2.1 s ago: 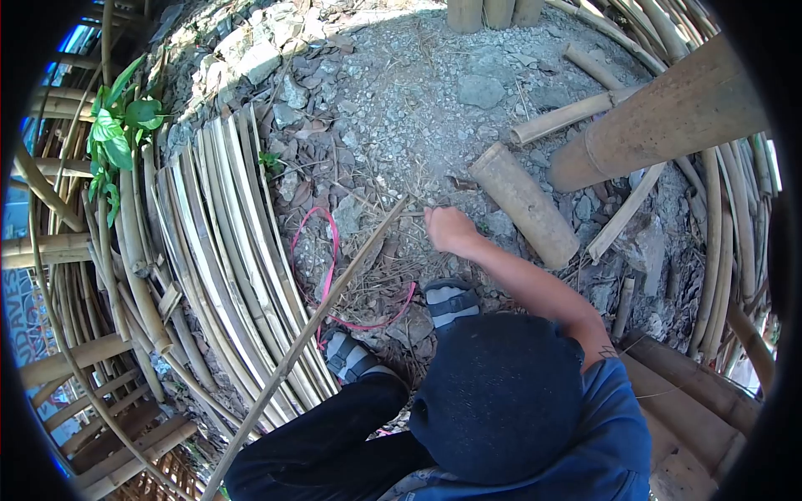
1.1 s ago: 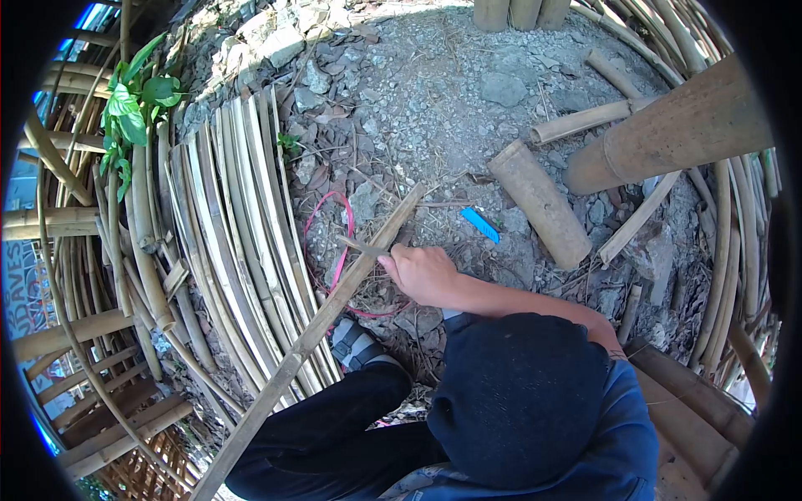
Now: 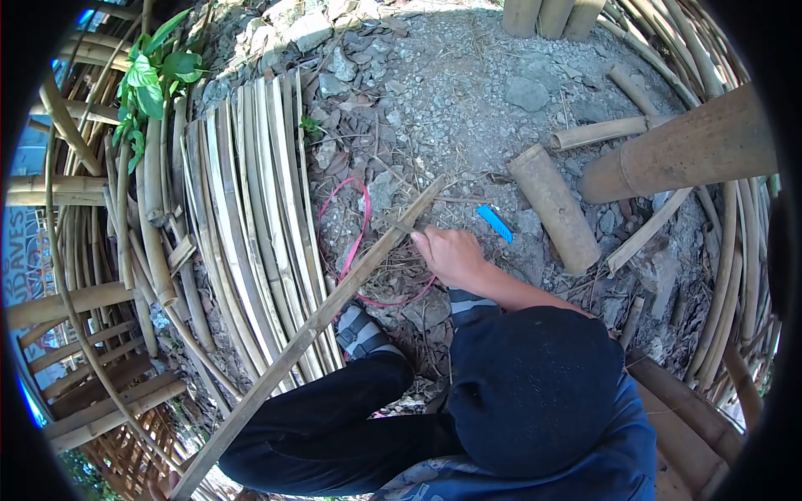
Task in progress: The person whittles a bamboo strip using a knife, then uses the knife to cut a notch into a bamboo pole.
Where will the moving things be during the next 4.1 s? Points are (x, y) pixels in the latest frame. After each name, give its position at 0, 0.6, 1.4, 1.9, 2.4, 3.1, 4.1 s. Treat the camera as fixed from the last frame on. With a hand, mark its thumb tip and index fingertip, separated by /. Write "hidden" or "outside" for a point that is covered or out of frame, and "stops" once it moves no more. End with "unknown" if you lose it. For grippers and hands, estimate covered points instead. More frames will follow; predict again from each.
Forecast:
long flat bamboo strip: (311, 329) (329, 322) (354, 312) (362, 314) (367, 309) stops
knife with green and white handle: (409, 229) (408, 229) (408, 238) (417, 225) (415, 229) (418, 233) (443, 202)
right hand: (415, 236)/(433, 244) (416, 236)/(430, 250) (424, 239)/(443, 247) (426, 235)/(442, 245) (426, 233)/(441, 243) (428, 239)/(444, 248) (444, 209)/(458, 223)

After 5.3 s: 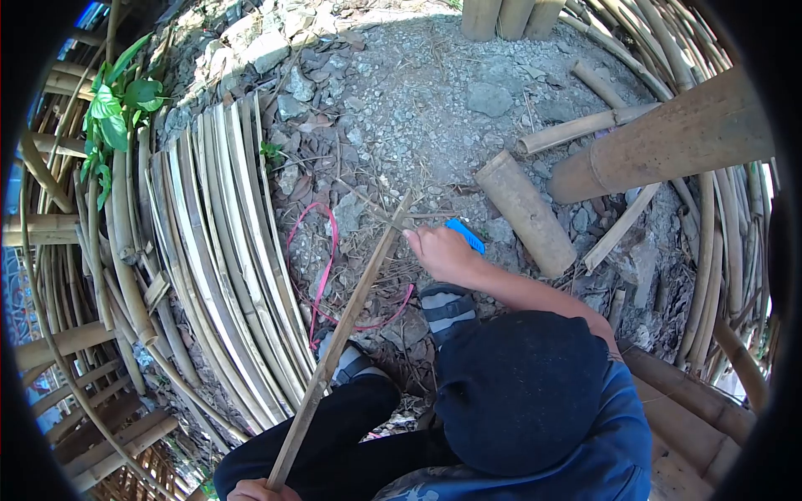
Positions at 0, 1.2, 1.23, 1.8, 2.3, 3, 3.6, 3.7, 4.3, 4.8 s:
knife with green and white handle: (397, 227) (397, 215) (398, 215) (403, 219) (404, 223) (411, 232) (406, 219) (406, 221) (417, 198) (410, 219)
left hand: outside outside outside outside outside outside outside outside outside outside/(219, 499)
right hand: (408, 234)/(423, 246) (404, 222)/(420, 237) (404, 223)/(421, 239) (408, 228)/(426, 248) (411, 226)/(426, 247) (418, 236)/(431, 249) (413, 225)/(428, 243) (412, 227)/(427, 244) (418, 204)/(430, 222) (419, 229)/(431, 237)

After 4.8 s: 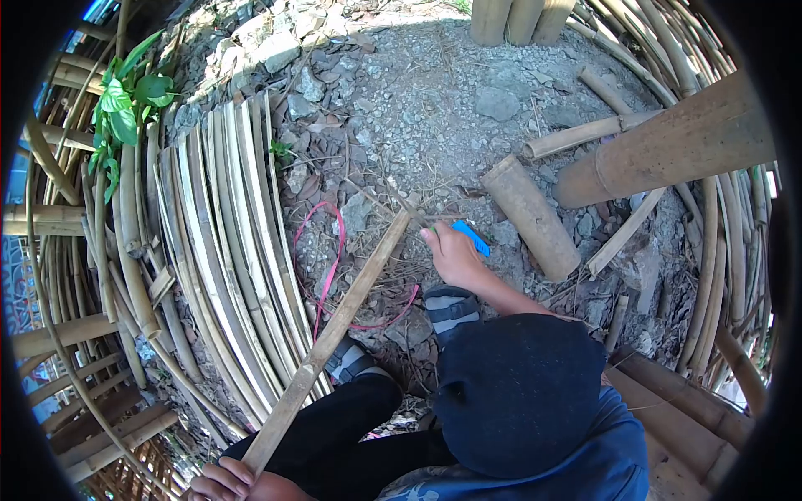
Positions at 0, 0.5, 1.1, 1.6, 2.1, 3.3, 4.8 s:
long flat bamboo strip: (328, 341) (330, 348) (339, 349) (346, 349) (344, 355) (346, 347) (342, 337)
knife with green and white handle: (417, 219) (393, 257) (372, 289) (367, 305) (362, 328) (398, 254) (402, 234)
left hand: outside/(217, 491) outside outside outside outside outside outside
right hand: (426, 230)/(437, 238) (404, 260)/(416, 272) (388, 293)/(408, 296) (384, 307)/(407, 313) (379, 319)/(405, 331) (405, 261)/(427, 274) (407, 239)/(427, 259)

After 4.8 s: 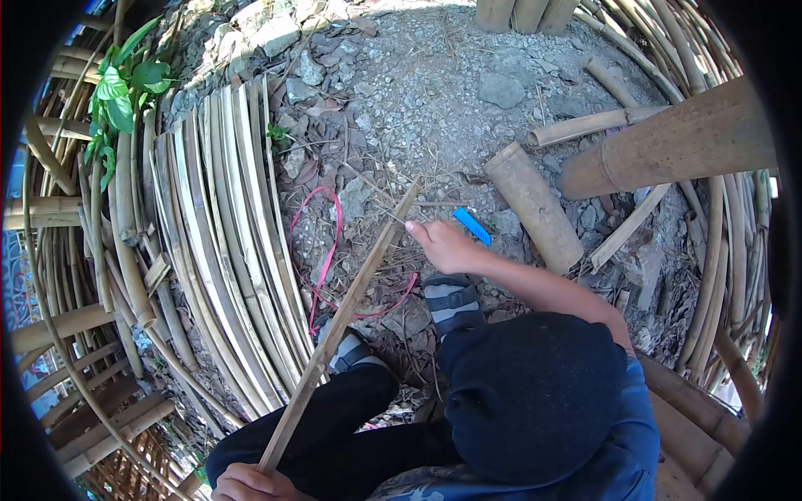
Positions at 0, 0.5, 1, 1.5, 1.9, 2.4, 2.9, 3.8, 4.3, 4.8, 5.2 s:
knife with green and white handle: (401, 220) (410, 211) (397, 224) (401, 217) (408, 207) (416, 202) (409, 209) (396, 226) (408, 203) (417, 196) (413, 197)
right hand: (407, 226)/(427, 246) (416, 218)/(431, 237) (405, 226)/(420, 246) (410, 222)/(430, 245) (414, 212)/(432, 230) (423, 205)/(442, 228) (416, 211)/(433, 232) (408, 222)/(427, 241) (413, 206)/(431, 230) (423, 199)/(443, 224) (415, 204)/(436, 228)

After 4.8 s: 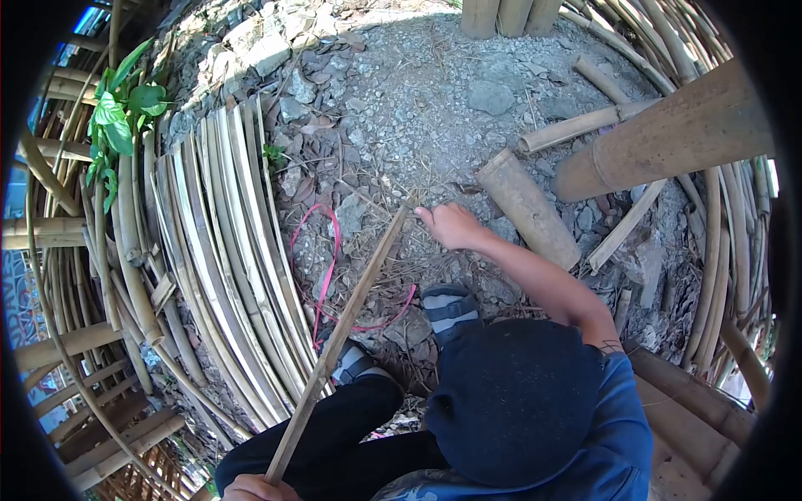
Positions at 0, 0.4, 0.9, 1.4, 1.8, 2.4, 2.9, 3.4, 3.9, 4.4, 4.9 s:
long flat bamboo strip: (336, 342) (336, 343) (338, 342) (334, 338) (332, 337) (333, 336) (332, 336) (333, 344) (329, 342) (332, 358) (283, 388)
knife with green and white handle: (411, 209) (407, 211) (427, 204) (413, 211) (412, 206) (413, 208) (405, 210) (421, 198) (413, 208) (409, 198) (396, 247)
right hand: (416, 212)/(438, 236) (408, 218)/(431, 240) (431, 205)/(445, 227) (417, 213)/(434, 236) (419, 207)/(435, 231) (415, 211)/(432, 234) (415, 208)/(432, 231) (422, 199)/(437, 217) (420, 209)/(434, 232) (414, 199)/(427, 217) (402, 253)/(418, 251)

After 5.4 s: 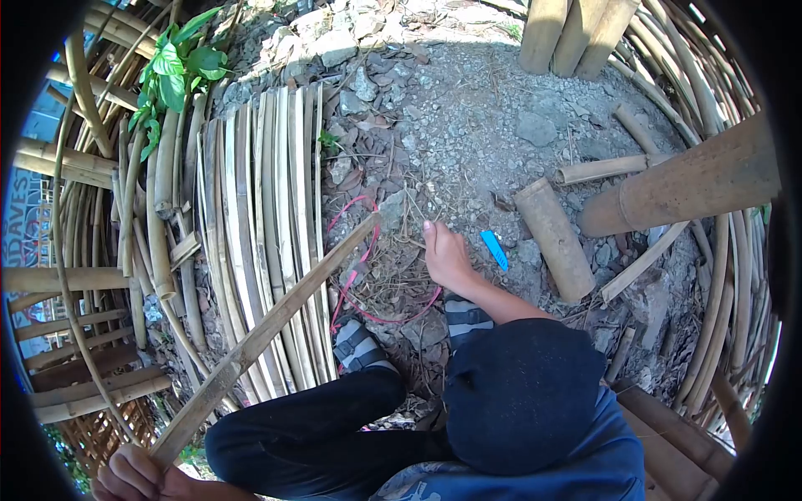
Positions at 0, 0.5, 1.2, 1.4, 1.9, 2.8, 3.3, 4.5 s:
long flat bamboo strip: (261, 336) (268, 326) (268, 321) (271, 320) (265, 324) (289, 332) (222, 359) (136, 398)
knife with green and white handle: (424, 218) (384, 232) (389, 215) (387, 231) (385, 222) (395, 208) (478, 212) (524, 18)
left hand: (105, 489)/outside (116, 478)/(133, 489) (101, 457)/(130, 481) (105, 460)/(133, 481) (101, 460)/(127, 481) (119, 444)/(139, 467) unknown
right hand: (426, 225)/(433, 234) (388, 238)/(400, 248) (392, 218)/(400, 231) (391, 233)/(400, 245) (388, 223)/(399, 238) (397, 211)/(407, 227) (471, 223)/(493, 215) outside/(479, 29)

